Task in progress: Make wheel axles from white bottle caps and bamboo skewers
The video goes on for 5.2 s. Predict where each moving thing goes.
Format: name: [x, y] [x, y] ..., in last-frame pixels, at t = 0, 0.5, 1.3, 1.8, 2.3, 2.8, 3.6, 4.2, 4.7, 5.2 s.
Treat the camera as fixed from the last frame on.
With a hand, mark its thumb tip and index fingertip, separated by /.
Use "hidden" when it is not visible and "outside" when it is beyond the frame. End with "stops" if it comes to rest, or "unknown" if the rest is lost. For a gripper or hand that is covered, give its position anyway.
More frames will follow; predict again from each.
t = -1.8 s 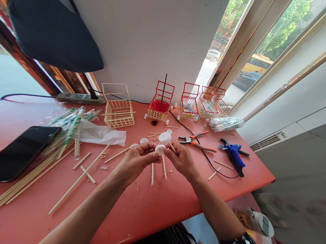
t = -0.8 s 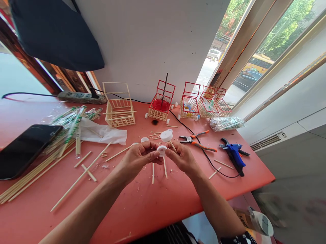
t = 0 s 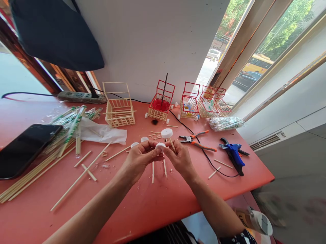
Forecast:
left hand: [164, 148]/[161, 147] [164, 147]/[160, 148] [163, 149]/[158, 148] [165, 153]/[160, 149] [165, 157]/[161, 151] [165, 149]/[162, 147] stops

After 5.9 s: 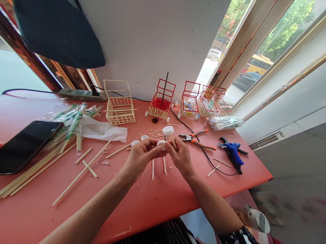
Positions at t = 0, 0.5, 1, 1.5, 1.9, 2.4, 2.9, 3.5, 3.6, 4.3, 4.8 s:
bamboo skewer with white cap wheel: [171, 136] [168, 137] [167, 139] [167, 138] [178, 133] [187, 131] [193, 129] [180, 132] [177, 133] [173, 134] [172, 135]
white bottle cap: [161, 144] [161, 145] [161, 147] [161, 145] [139, 129] [141, 131] stops
white bottle cap: [170, 130] [170, 130] [170, 130] [170, 130] [170, 130] [170, 130] [171, 131] [168, 140] [166, 143] [163, 146] [162, 148]
left hand: [164, 146]/[163, 145] [164, 148]/[160, 147] [164, 151]/[160, 149] [165, 148]/[160, 147] [141, 126]/[141, 126] [145, 126]/[148, 126] [171, 132]/[171, 131] [169, 144]/[167, 137] [169, 146]/[165, 138] [163, 145]/[163, 142] [164, 147]/[161, 144]
right hand: [165, 143]/[167, 149] [163, 145]/[164, 148] [162, 147]/[164, 152] [163, 145]/[164, 151] [173, 137]/[169, 142] [182, 134]/[176, 138] [187, 132]/[180, 136] [174, 137]/[173, 143] [170, 139]/[171, 146] [167, 141]/[170, 150] [166, 143]/[168, 150]

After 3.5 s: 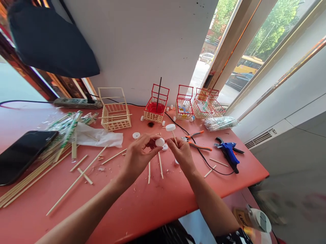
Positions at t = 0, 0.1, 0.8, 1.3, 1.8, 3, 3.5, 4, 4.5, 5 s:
bamboo skewer with white cap wheel: [173, 134] [170, 135] [166, 136] [165, 137] [168, 136] [164, 138] [177, 133] [189, 130] [188, 130] [174, 138]
white bottle cap: [160, 142] [158, 145] [156, 148] [155, 150] [155, 146] [155, 148] [151, 150] [132, 167] stops
white bottle cap: [165, 147] [165, 147] [165, 147] [165, 147] [165, 147] [165, 147] [165, 147] [165, 147] [166, 147] [152, 148]
left hand: [163, 146]/[161, 139] [162, 148]/[159, 141] [156, 147]/[156, 145] [157, 149]/[155, 147] [157, 149]/[154, 146] [157, 148]/[158, 146] [151, 150]/[150, 147] [145, 156]/[147, 154] [165, 148]/[167, 147] [150, 150]/[154, 146]
right hand: [167, 139]/[168, 145] [164, 141]/[165, 149] [161, 144]/[165, 153] [159, 145]/[163, 152] [163, 142]/[160, 148] [157, 147]/[160, 150] [170, 138]/[167, 141] [182, 132]/[177, 137] [183, 133]/[176, 139] [168, 142]/[164, 143]

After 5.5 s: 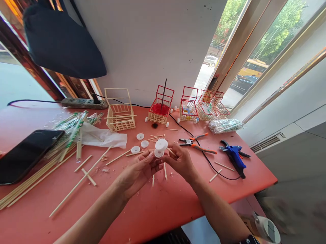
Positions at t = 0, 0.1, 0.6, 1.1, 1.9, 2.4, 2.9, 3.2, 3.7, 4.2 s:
bamboo skewer with white cap wheel: [167, 148] [166, 148] [168, 147] [178, 136] [153, 153] [151, 156] [155, 159] stops
white bottle cap: [159, 153] [159, 153] [160, 154] [146, 147] [98, 132] [95, 131] [97, 134] [81, 133] outside [11, 128]
left hand: [156, 153]/[160, 152] [156, 153]/[160, 152] [157, 154]/[161, 151] [145, 149]/[147, 141] [98, 127]/[106, 129] [96, 125]/[102, 134] [99, 127]/[101, 145] [79, 121]/[92, 150] outside outside/[51, 119]
right hand: [159, 157]/[159, 146] [159, 157]/[159, 147] [159, 156]/[161, 151] [180, 139]/[173, 144] [160, 154]/[159, 158] [157, 155]/[156, 157] [146, 155]/[144, 146] [100, 163]/[106, 162] [128, 126]/[129, 135] [163, 119]/[160, 105]

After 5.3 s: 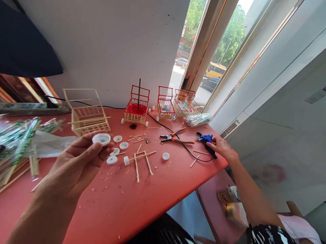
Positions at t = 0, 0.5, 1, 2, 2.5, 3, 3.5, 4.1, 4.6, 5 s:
white bottle cap: [101, 140] [124, 145] [125, 145] [119, 148] [122, 151] stops
blue hot glue gun: [208, 142] [209, 138] [227, 139] [147, 141] [144, 144] stops
left hand: [103, 143]/[101, 132] [130, 150]/[126, 141] [130, 150]/[126, 140] [122, 151]/[120, 143] [124, 153]/[123, 146] stops
right hand: [207, 142]/[212, 141] [209, 140]/[213, 141] [222, 142]/[223, 141] [153, 151]/[152, 158] [150, 154]/[156, 162] stops

